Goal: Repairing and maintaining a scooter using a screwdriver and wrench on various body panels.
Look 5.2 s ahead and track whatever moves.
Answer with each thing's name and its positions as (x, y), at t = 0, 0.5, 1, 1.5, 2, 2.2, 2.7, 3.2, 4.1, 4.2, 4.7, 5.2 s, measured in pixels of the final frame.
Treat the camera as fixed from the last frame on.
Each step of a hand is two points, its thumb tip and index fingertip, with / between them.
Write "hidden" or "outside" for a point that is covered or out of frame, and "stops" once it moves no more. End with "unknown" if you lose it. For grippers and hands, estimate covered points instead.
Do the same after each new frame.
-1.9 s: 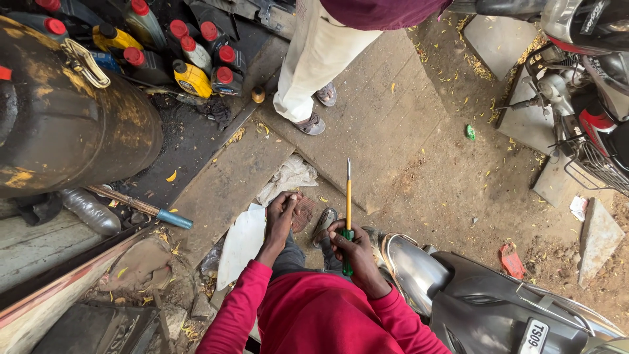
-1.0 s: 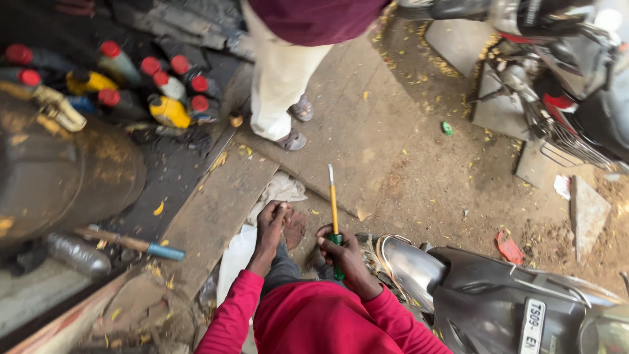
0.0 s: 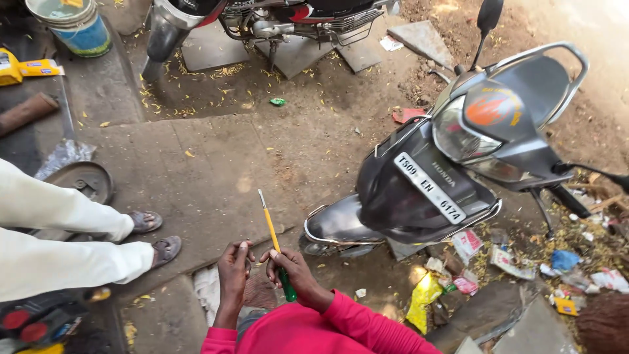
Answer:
yellow screwdriver with green handle: (276, 245) (310, 249) (321, 247) (291, 269) (286, 270) (271, 271) (258, 260) (264, 256) (257, 249) (251, 244) (201, 221) (137, 242)
small metal wrench: hidden hidden hidden (265, 233) (251, 238) (234, 242) (221, 234) (224, 240) (231, 262) (227, 260) (202, 240) hidden
left hand: (244, 245)/(251, 244) (279, 239)/(278, 224) (283, 236)/(291, 229) (280, 229)/(285, 227) (263, 231)/(271, 234) (248, 231)/(254, 232) (231, 223)/(240, 227) (230, 227)/(241, 231) (228, 250)/(231, 233) (224, 249)/(229, 234) (192, 229)/(194, 214) (139, 242)/(145, 228)
right hand: (273, 252)/(263, 262) (304, 261)/(298, 264) (308, 260)/(308, 250) (290, 288)/(295, 270) (295, 287)/(293, 282) (285, 285)/(277, 286) (271, 268)/(266, 276) (277, 261)/(273, 269) (270, 249)/(268, 256) (265, 245)/(262, 251) (220, 226)/(219, 221) (155, 234)/(145, 235)

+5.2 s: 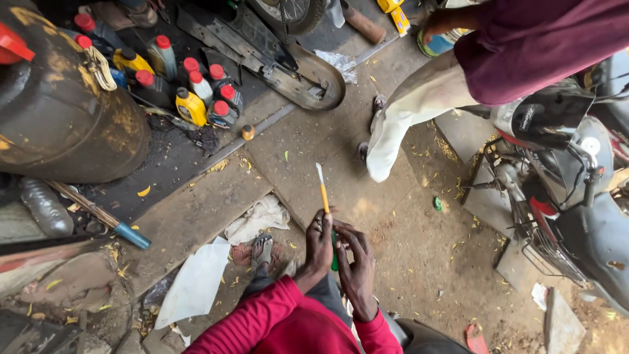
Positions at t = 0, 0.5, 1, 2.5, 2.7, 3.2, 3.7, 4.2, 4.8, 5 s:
yellow screwdriver with green handle: (326, 212) (309, 164) (322, 132) (284, 54) (285, 26) (286, 6) (279, 9) (265, 19) (311, 22) (300, 34)
small metal wrench: hidden hidden hidden hidden hidden hidden hidden hidden (316, 34) (298, 40)
left hand: (326, 214)/(339, 210) (307, 161)/(317, 161) (321, 127)/(331, 129) (284, 51)/(285, 49) (288, 25)/(287, 21) (295, 4)/(297, 5) (282, 6)/(285, 1) (269, 11)/(270, 5) (307, 13)/(308, 5) (303, 29)/(313, 32)
right hand: (339, 243)/(338, 229) (360, 175)/(356, 173) (371, 127)/(366, 128) (317, 18)/(308, 20) (318, 52)/(307, 47) (314, 36)/(306, 19) (302, 38)/(293, 19) (291, 47)/(282, 29) (329, 48)/(322, 52) (319, 58)/(308, 55)

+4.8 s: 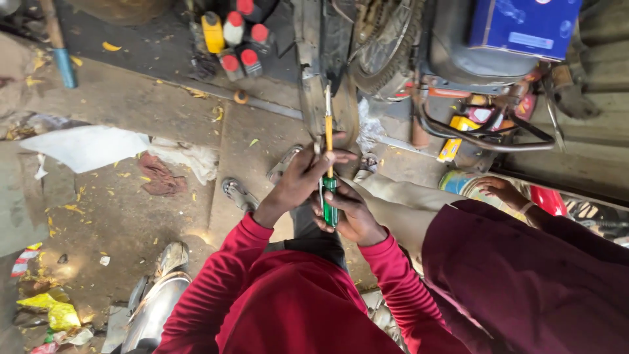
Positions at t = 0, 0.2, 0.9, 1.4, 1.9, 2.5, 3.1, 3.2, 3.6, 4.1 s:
yellow screwdriver with green handle: (329, 155) (310, 152) (57, 294) outside outside outside outside (0, 264) (15, 275) outside
small metal wrench: (319, 175) (300, 157) (49, 306) outside outside hidden hidden hidden hidden hidden
red oil can with long spout: hidden hidden hidden outside outside outside (174, 29) (181, 34) (209, 94) outside
left hand: (327, 149)/(340, 137) (314, 155)/(325, 163) (50, 293)/(84, 278) outside outside outside outside/(25, 247) (0, 264)/(29, 251) (18, 279)/(39, 262) outside
right hand: (326, 193)/(319, 188) (308, 191)/(303, 175) (296, 52)/(269, 32) outside outside outside outside outside/(211, 7) (221, 31)/(221, 42) (252, 238)/(243, 242)

